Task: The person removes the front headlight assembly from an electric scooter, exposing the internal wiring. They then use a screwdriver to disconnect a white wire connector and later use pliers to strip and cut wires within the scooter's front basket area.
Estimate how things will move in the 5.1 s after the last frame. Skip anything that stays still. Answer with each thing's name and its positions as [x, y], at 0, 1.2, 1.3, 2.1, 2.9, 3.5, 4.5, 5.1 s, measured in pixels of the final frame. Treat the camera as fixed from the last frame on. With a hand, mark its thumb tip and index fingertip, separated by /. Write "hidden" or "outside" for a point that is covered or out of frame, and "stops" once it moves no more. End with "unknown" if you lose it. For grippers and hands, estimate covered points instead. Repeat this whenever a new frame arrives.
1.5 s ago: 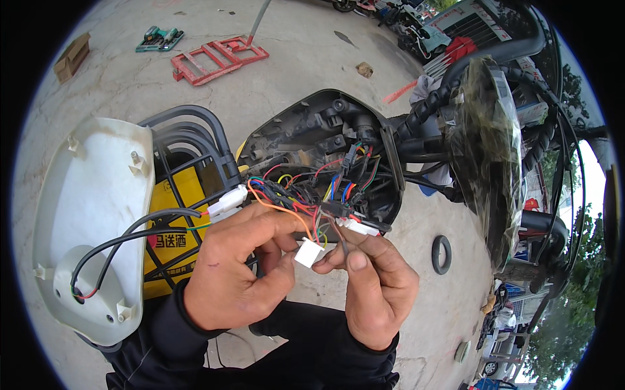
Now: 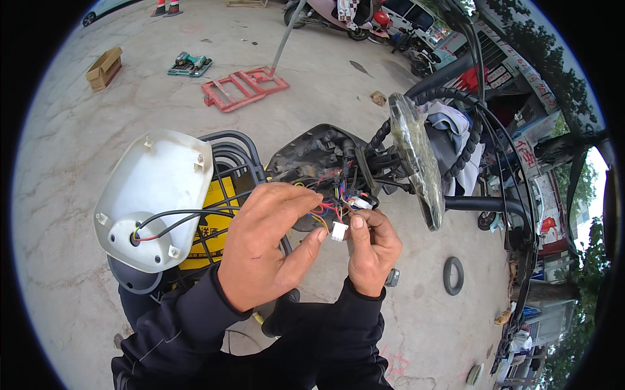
multicolored wire bundle with white connectors: [334, 208] [318, 219] [317, 220] [320, 214] [316, 214] [315, 207] [316, 203] [304, 190]
small black wire connector: hidden hidden hidden [307, 230] [287, 256] [273, 237] [267, 203] [278, 195]
left hand: [314, 236]/[318, 201] [302, 246]/[304, 242] [302, 246]/[304, 242] [295, 229]/[302, 212] [292, 251]/[294, 236] [284, 241]/[282, 220] [278, 214]/[275, 199] [262, 168]/[271, 157]
right hand: [356, 216]/[351, 216] [324, 243]/[330, 233] [323, 243]/[330, 233] [323, 243]/[331, 228] [319, 236]/[327, 222] [309, 238]/[325, 227] [325, 236]/[343, 233] [345, 256]/[361, 238]

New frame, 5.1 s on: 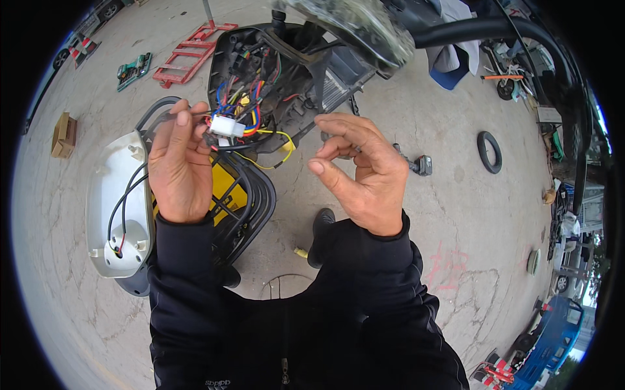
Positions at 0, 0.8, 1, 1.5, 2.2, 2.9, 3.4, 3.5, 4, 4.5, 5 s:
multicolored wire bundle with white connectors: [234, 112] [253, 113] [253, 113] [243, 116] [235, 124] [225, 113] stops
small black wire connector: [202, 135] [214, 117] [212, 123] [207, 136] [202, 153] hidden hidden hidden hidden hidden hidden
left hand: [178, 120]/[187, 102] [217, 124]/[225, 110] [226, 133]/[235, 120] [195, 126]/[204, 112] [205, 149]/[207, 134] [192, 299]/[191, 286] [164, 296]/[153, 294] [170, 299]/[156, 297] [290, 321]/[270, 321] [412, 296]/[400, 297] [469, 303]/[461, 311]
right hand: [318, 164]/[329, 133] [391, 231]/[388, 231] [353, 225]/[354, 226] [331, 234]/[334, 236] [315, 221]/[317, 221] [383, 309]/[382, 309] [423, 322]/[423, 329] [450, 315]/[448, 322] [499, 307]/[488, 323] [544, 252]/[538, 268] [528, 237]/[528, 247]

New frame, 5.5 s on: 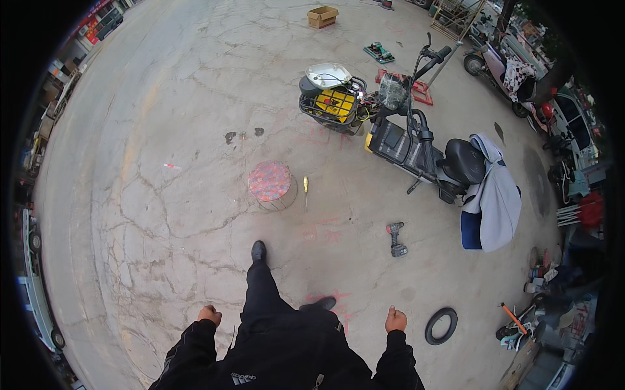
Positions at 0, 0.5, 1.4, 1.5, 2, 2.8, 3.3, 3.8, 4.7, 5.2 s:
cardboard box of tools: [322, 17] [322, 17] [322, 17] [322, 17] [322, 17] [322, 16] [320, 19] [314, 34] [241, 69] [281, 125]
left hand: [217, 314]/[213, 315] [158, 241]/[153, 244] [164, 105]/[158, 110] [179, 71]/[173, 75] [259, 5]/[252, 7] [316, 23]/[310, 23] [315, 21]/[309, 20] [301, 26]/[302, 25] [232, 69]/[239, 73] [256, 121]/[263, 118]
right hand: [391, 306]/[390, 318] [257, 213]/[265, 226] [275, 70]/[274, 81] [276, 75]/[274, 86] [298, 55]/[293, 62] [230, 28]/[225, 28] [248, 14]/[241, 11] [227, 29]/[221, 28] [192, 69]/[190, 64] [193, 149]/[183, 146]

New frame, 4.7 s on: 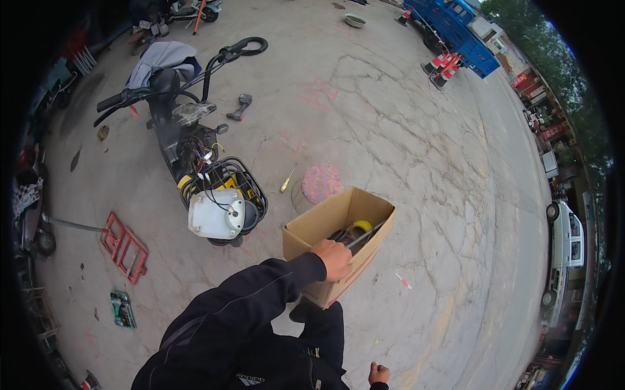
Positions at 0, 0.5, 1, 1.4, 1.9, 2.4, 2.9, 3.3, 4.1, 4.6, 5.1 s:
cardboard box of tools: [339, 244] [318, 150] [277, 123] [276, 118] [288, 114] [293, 116] stops
left hand: [347, 267]/[335, 265] [339, 173]/[327, 181] [307, 142]/[301, 152] [296, 123]/[292, 130] [308, 132]/[308, 135] [279, 161]/[276, 164] [278, 149]/[278, 155] [261, 187]/[265, 194] [265, 213]/[264, 216] [262, 197]/[262, 198] [272, 190]/[276, 196]
right hand: [371, 362]/[373, 372] [398, 220]/[407, 231] [358, 159]/[369, 163] [347, 143]/[347, 139] [326, 126]/[326, 122] [316, 125]/[317, 123] [332, 91]/[333, 94] [305, 118]/[309, 119] [287, 124]/[283, 122] [290, 122]/[293, 122] [305, 114]/[307, 112]

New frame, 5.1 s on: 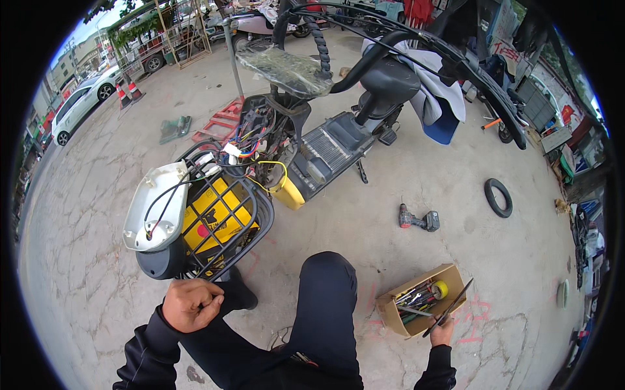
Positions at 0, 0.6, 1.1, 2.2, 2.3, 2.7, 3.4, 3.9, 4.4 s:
multicolored wire bundle with white connectors: [239, 146] [237, 151] [223, 159] [250, 144] [250, 143] [249, 147] stops
large black-handled scissors: [447, 310] [220, 243] [243, 231] [245, 216] [245, 218] stops
small black wire connector: hidden hidden [191, 154] [195, 153] [195, 153] [197, 153] [209, 167] [213, 165] [211, 171]
left hand: [219, 297]/[203, 304] [204, 150]/[205, 132] [195, 157]/[196, 155] [200, 148]/[206, 150] [199, 148]/[205, 150] [202, 154]/[203, 152] [217, 171]/[208, 159] [216, 170]/[203, 164] [217, 170]/[227, 161]
right hand: [430, 318]/[435, 319] [229, 273]/[237, 238] [244, 258]/[256, 246] [250, 229]/[253, 250] [248, 230]/[252, 251] [244, 229]/[251, 255] [242, 236]/[248, 254] [241, 235]/[245, 254] [241, 243]/[258, 240]

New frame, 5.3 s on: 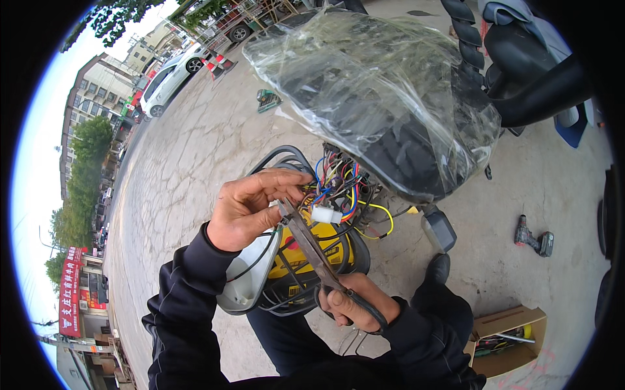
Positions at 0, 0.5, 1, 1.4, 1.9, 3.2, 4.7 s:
multicolored wire bundle with white connectors: [330, 195] [325, 198] [324, 195] [323, 191] [321, 193] [325, 169] [342, 197]
large black-handled scissors: [327, 273] [321, 273] [327, 272] [327, 271] [431, 305] [508, 384] [330, 164]
left hand: [283, 221]/[296, 192] [280, 228]/[273, 222] [268, 229]/[271, 221] [268, 222]/[271, 212] [357, 333]/[363, 320] [290, 181]/[297, 145] [322, 192]/[328, 187]
right hand: [329, 295]/[328, 310] [303, 300]/[335, 293] [308, 299]/[331, 294] [309, 299]/[330, 298] [367, 329]/[374, 318] [501, 371]/[498, 374] [323, 203]/[345, 171]

